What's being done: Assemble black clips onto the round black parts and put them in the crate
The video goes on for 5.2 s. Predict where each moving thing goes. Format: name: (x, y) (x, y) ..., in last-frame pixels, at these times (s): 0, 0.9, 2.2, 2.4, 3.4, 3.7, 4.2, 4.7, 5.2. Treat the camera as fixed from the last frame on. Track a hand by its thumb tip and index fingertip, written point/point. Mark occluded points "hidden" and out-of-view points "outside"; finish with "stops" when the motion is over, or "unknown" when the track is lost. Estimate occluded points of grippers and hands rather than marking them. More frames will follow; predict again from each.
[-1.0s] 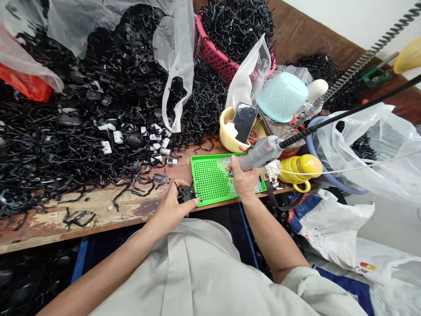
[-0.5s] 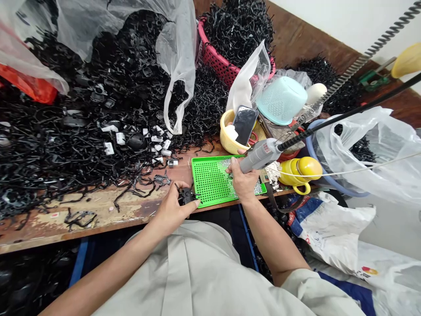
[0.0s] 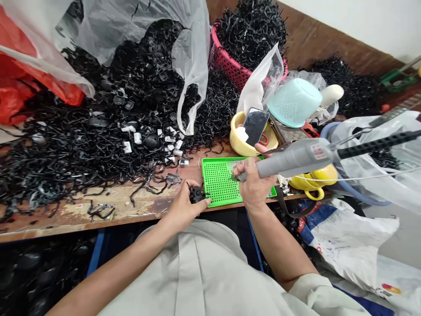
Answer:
grey electric screwdriver: (289, 161) (246, 157) (240, 162) (242, 170) (201, 161) (197, 140) (203, 131) stops
round black part with clips: (196, 193) hidden (195, 199) (198, 203) hidden hidden hidden hidden hidden
right hand: (246, 161)/(247, 158) (206, 166)/(211, 155) (202, 174)/(208, 162) (197, 183)/(206, 174) (170, 175)/(183, 160) (175, 163)/(190, 145) (158, 197)/(157, 193) (156, 215)/(153, 217) (161, 194)/(156, 195)

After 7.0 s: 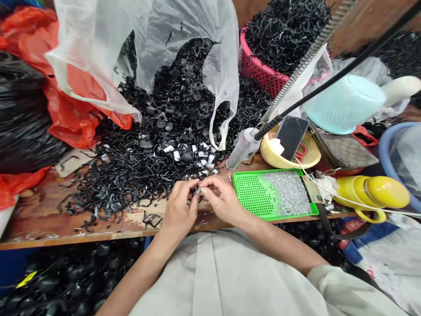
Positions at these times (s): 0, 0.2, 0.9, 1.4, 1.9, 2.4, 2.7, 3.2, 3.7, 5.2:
small white and black insert: (197, 191) (199, 193) (202, 193) (205, 193) (197, 194) (197, 199) (198, 201) (198, 199) (199, 200) (198, 204)
left hand: (197, 194)/(199, 183) (200, 197)/(203, 187) (206, 201)/(201, 189) (205, 203)/(203, 192) (198, 200)/(199, 188) (201, 207)/(202, 196) (200, 207)/(202, 197) (201, 206)/(201, 198) (200, 206)/(202, 195) (191, 207)/(192, 196)
right hand: (203, 190)/(201, 189) (206, 192)/(202, 191) (209, 193)/(205, 194) (211, 192)/(212, 189) (206, 195)/(207, 198) (204, 202)/(199, 198) (205, 200)/(198, 203) (205, 199)/(201, 201) (204, 201)/(201, 201) (197, 215)/(197, 201)

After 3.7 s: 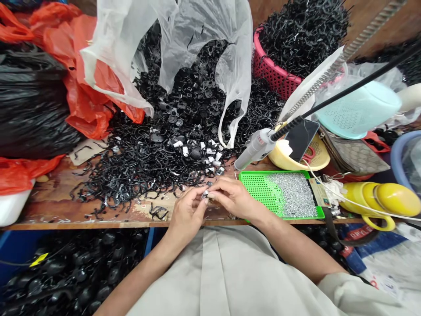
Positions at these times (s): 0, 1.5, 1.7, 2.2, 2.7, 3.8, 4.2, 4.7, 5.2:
small white and black insert: (205, 194) (204, 197) (206, 210) hidden hidden hidden hidden hidden hidden
round black shell: hidden (201, 197) (204, 211) (198, 219) (149, 252) (173, 219) (169, 226) (164, 224) (171, 203)
left hand: (206, 200)/(207, 189) (198, 199)/(199, 189) (202, 209)/(203, 204) (203, 218)/(201, 213) (150, 253)/(154, 241) (178, 219)/(173, 211) (176, 224)/(171, 216) (165, 221)/(164, 211) (171, 202)/(166, 196)
right hand: (210, 195)/(208, 195) (203, 209)/(204, 195) (205, 220)/(205, 205) (200, 227)/(194, 210) (176, 215)/(174, 214) (183, 227)/(172, 217) (182, 205)/(182, 202) (178, 194)/(180, 193) (198, 194)/(193, 184)

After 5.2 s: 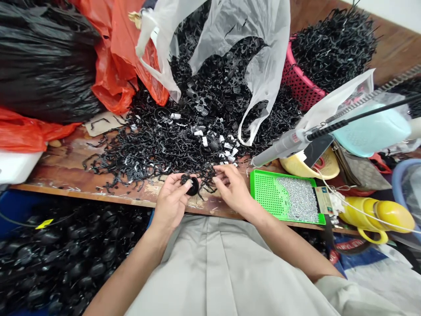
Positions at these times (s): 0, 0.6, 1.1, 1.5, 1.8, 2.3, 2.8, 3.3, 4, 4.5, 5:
small white and black insert: hidden hidden hidden (207, 200) (202, 203) (194, 210) hidden hidden (192, 189) (199, 192) (197, 192)
round black shell: (191, 185) (206, 218) (204, 205) (210, 206) (211, 210) (195, 213) (176, 209) (191, 201) (192, 192) (199, 194) (198, 196)
thin black clip: hidden hidden (201, 190) (206, 195) (206, 202) (186, 198) (158, 202) hidden hidden hidden hidden
left hand: (191, 183)/(185, 178) (209, 214)/(206, 205) (208, 204)/(202, 194) (215, 203)/(211, 196) (213, 207)/(211, 202) (192, 203)/(195, 197) (172, 202)/(174, 196) (185, 194)/(191, 191) (189, 182)/(188, 181) (195, 183)/(195, 185) (195, 184)/(194, 185)
right hand: (215, 181)/(211, 171) (200, 182)/(200, 182) (204, 183)/(205, 184) (212, 192)/(219, 198) (214, 198)/(221, 204) (212, 204)/(212, 204) (188, 198)/(187, 199) (197, 188)/(199, 185) (201, 185)/(199, 185) (206, 187)/(203, 187) (207, 191)/(204, 191)

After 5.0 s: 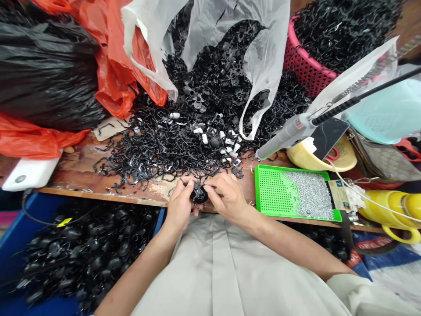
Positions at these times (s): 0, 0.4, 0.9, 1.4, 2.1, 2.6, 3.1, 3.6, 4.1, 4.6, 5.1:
small white and black insert: (198, 190) (198, 195) (198, 198) (190, 184) (179, 192) (189, 193) (190, 193) hidden hidden hidden hidden
round black shell: (199, 194) (199, 198) (199, 201) (192, 186) (181, 195) (190, 197) (194, 197) (194, 197) (192, 204) (201, 222) (183, 181)
small black cover: (232, 175) (232, 175) (232, 175) (224, 187) (214, 197) (213, 181) (197, 194) (193, 193) (190, 202) (197, 215) (179, 178)
left hand: (196, 182)/(195, 183) (195, 184)/(196, 186) (198, 185)/(200, 190) (190, 173)/(190, 177) (177, 180)/(180, 184) (171, 179)/(193, 182) (198, 195)/(196, 185) (200, 200)/(194, 182) (199, 210)/(198, 189) (201, 223)/(206, 210) (184, 179)/(182, 176)
right hand: (207, 189)/(205, 189) (210, 196)/(203, 194) (220, 196)/(213, 188) (225, 193)/(222, 185) (210, 201)/(211, 193) (211, 194)/(211, 175) (195, 208)/(188, 184) (209, 187)/(204, 182) (199, 203)/(199, 200) (208, 212)/(209, 217) (244, 173)/(238, 171)

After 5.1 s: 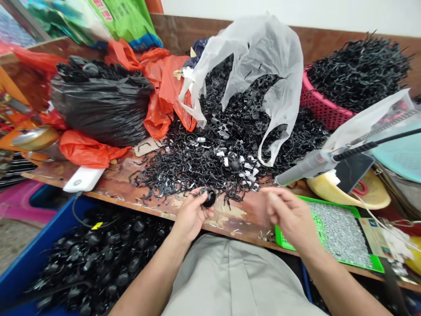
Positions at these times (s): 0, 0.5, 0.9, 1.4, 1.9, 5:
grey electric screwdriver: (306, 167) (306, 167) (306, 167) (306, 167) (308, 163) (334, 198)
round black shell: (208, 198) (223, 206) (221, 214) (218, 214) (260, 213) (266, 206)
small black cover: (207, 195) (220, 201) (220, 211) (217, 211) (257, 204) (264, 203)
left hand: (210, 196)/(207, 193) (225, 207)/(217, 194) (224, 218)/(224, 204) (222, 218)/(223, 198) (263, 211)/(256, 202) (278, 207)/(268, 201)
right hand: (269, 197)/(261, 194) (240, 207)/(236, 193) (230, 207)/(228, 212) (224, 213)/(220, 208) (292, 180)/(306, 161) (291, 200)/(288, 201)

